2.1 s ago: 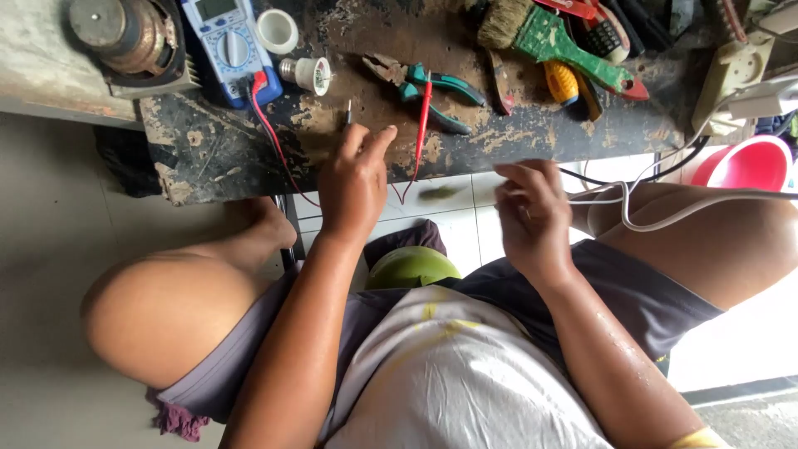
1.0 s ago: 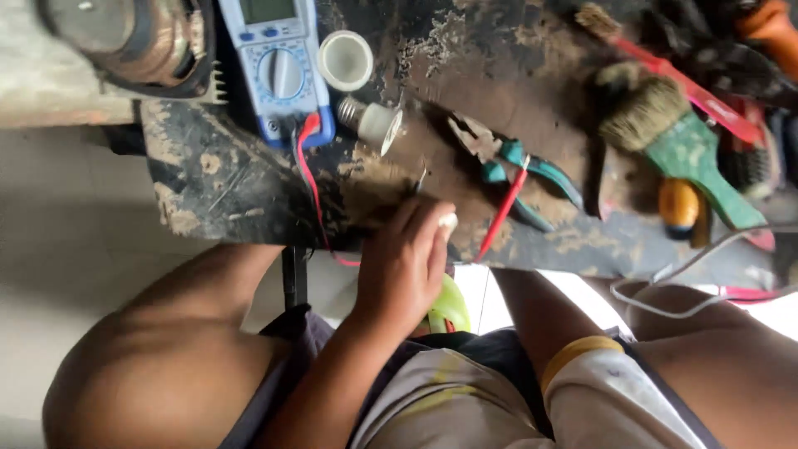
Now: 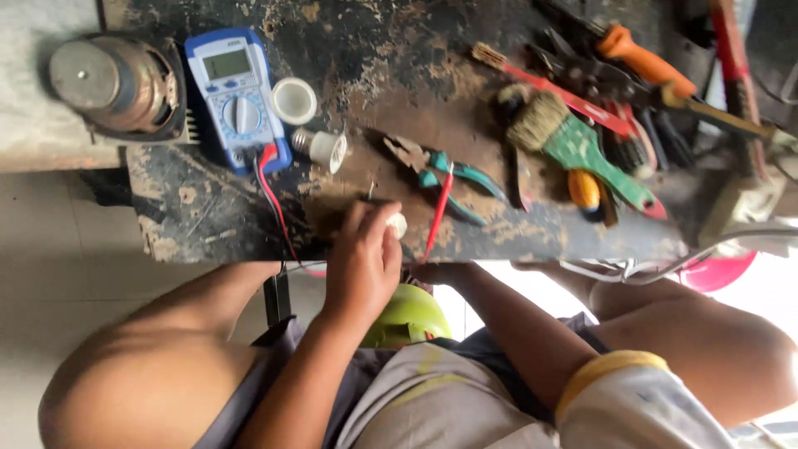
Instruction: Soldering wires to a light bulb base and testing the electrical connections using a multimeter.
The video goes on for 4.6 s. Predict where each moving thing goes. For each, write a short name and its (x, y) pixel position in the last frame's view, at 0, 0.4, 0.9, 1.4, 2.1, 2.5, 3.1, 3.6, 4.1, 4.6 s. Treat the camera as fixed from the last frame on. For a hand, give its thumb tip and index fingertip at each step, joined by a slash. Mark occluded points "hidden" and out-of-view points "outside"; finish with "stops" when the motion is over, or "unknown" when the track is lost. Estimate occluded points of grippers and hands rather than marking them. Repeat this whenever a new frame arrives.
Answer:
small round white LED board: (395, 226) (401, 239) (404, 246) (403, 246) (404, 250) (403, 248) (400, 238) stops
lime green screwdriver with blue end: hidden (476, 315) (485, 329) (481, 314) (492, 305) (489, 309) (487, 302) (487, 300) (494, 303) (489, 298)
left hand: (389, 232)/(397, 206) (397, 246)/(401, 230) (400, 247)/(398, 246) (400, 249)/(398, 250) (398, 251)/(399, 254) (399, 249)/(397, 253) (395, 241)/(393, 226) (396, 246)/(400, 232) (397, 244)/(397, 230) (409, 242)/(390, 244)
right hand: (424, 272)/(412, 270) (457, 331)/(454, 323) (438, 290)/(447, 287) (431, 278)/(438, 277) (439, 277)/(443, 272) (434, 280)/(440, 275) (434, 275)/(438, 273) (429, 272)/(436, 270) stops

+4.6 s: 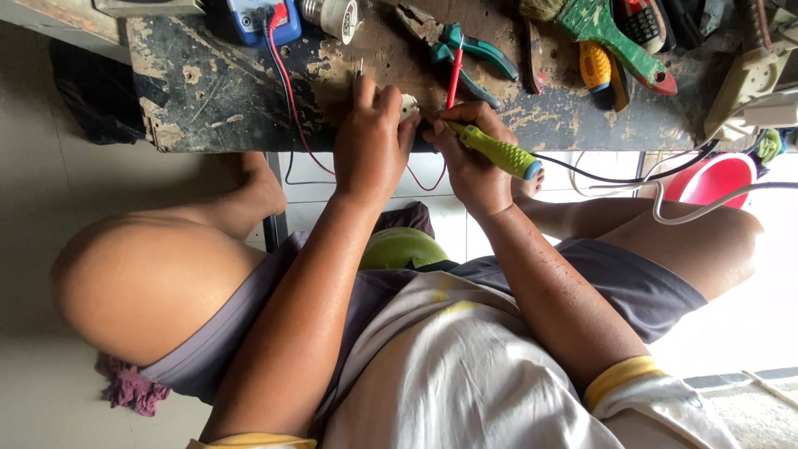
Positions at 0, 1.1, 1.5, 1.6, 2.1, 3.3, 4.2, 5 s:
lime green screwdriver with blue end: (494, 150) (474, 169) (476, 168) (479, 163) (492, 159) stops
left hand: (413, 112)/(395, 109) (413, 123)/(401, 125) (417, 125)/(401, 125) (418, 122)/(400, 125) (418, 126)/(403, 118) stops

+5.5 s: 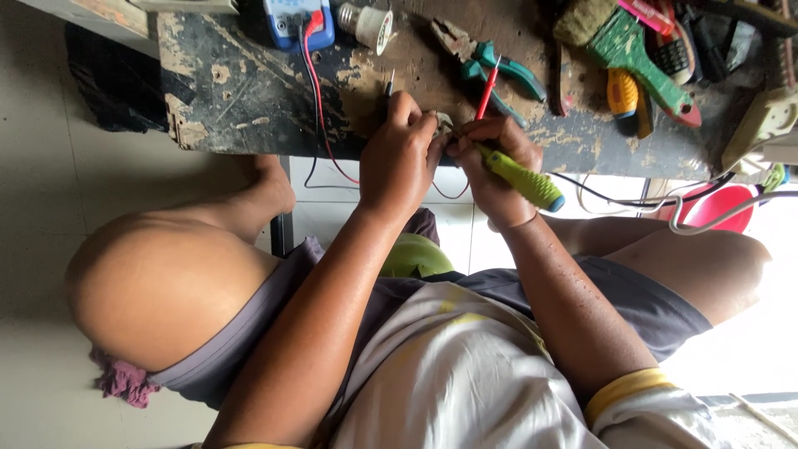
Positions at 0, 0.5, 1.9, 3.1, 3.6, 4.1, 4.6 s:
lime green screwdriver with blue end: (519, 177) (520, 171) (511, 185) (513, 185) (495, 199) (504, 190) (507, 193)
right hand: (468, 141)/(470, 139) (467, 138)/(467, 137) (460, 140)/(464, 143) (460, 144)/(464, 149) stops

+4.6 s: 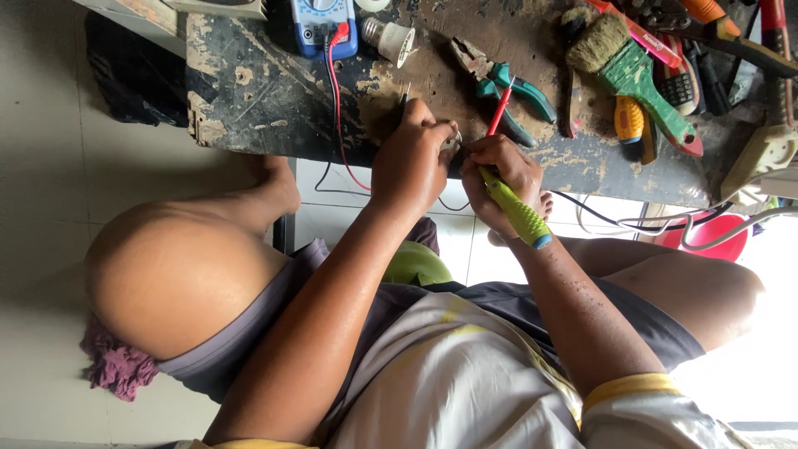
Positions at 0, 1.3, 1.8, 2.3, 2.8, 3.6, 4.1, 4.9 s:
lime green screwdriver with blue end: (514, 207) (513, 204) (494, 215) (510, 199) (514, 201) (509, 205) stops

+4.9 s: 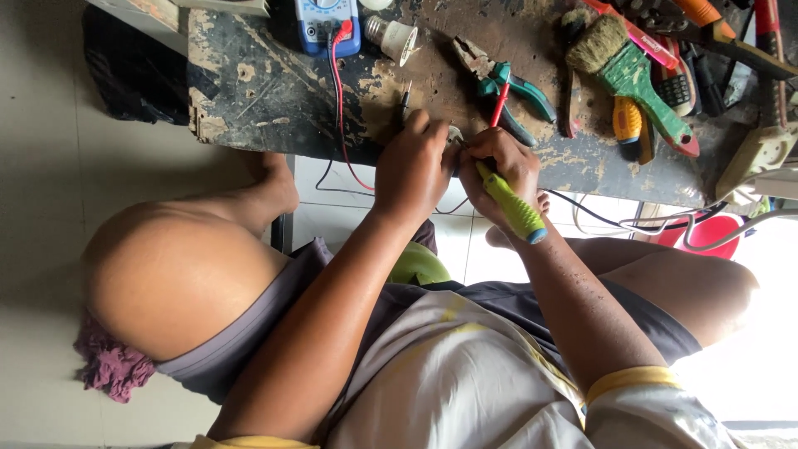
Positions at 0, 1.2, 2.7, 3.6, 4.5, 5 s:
lime green screwdriver with blue end: (509, 202) (490, 211) (551, 126) stops
red multimeter probe: (499, 107) (499, 107) (499, 95) (519, 81) (509, 80) (506, 79)
left hand: (452, 146)/(443, 139) (446, 163)/(440, 168) (456, 171)/(442, 156) (447, 156)/(444, 156) (445, 156)/(442, 159) (448, 155)/(441, 163)
right hand: (464, 152)/(470, 156) (452, 156)/(458, 163) (471, 123)/(478, 122) stops

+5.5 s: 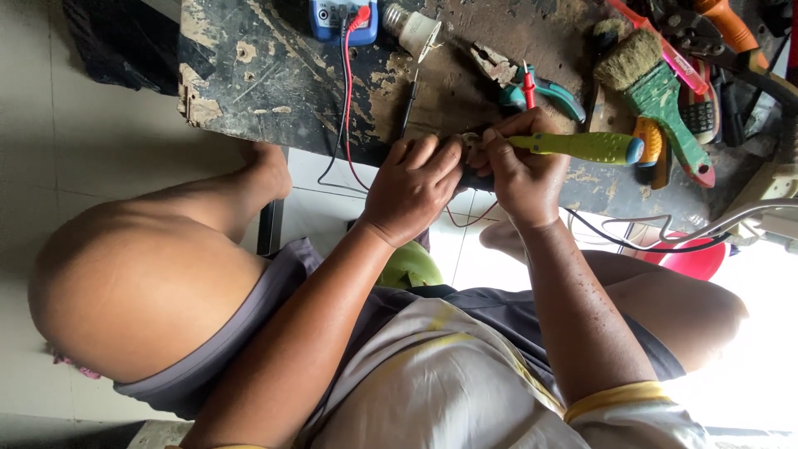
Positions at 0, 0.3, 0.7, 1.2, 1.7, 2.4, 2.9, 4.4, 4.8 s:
lime green screwdriver with blue end: (575, 146) (570, 149) (570, 152) (567, 154) (567, 155) (582, 181) (577, 250) (609, 234) (590, 92)
red multimeter probe: (529, 92) (520, 95) (524, 94) (499, 100) (493, 102) (495, 105) (498, 118) stops
left hand: (458, 165)/(452, 172) (458, 164)/(452, 172) (458, 166)/(452, 171) (457, 167)/(451, 171) (458, 169)/(453, 169) (462, 176)/(459, 165) (466, 164)/(467, 146) (449, 145)/(468, 120) (451, 143)/(460, 117)
right hand: (490, 131)/(496, 133) (483, 135)/(492, 136) (488, 134)/(495, 135) (488, 135)/(497, 138) (490, 133)/(499, 134) (517, 131)/(521, 137) (521, 192)/(530, 193) (567, 185)/(570, 189) (590, 159)/(600, 164)

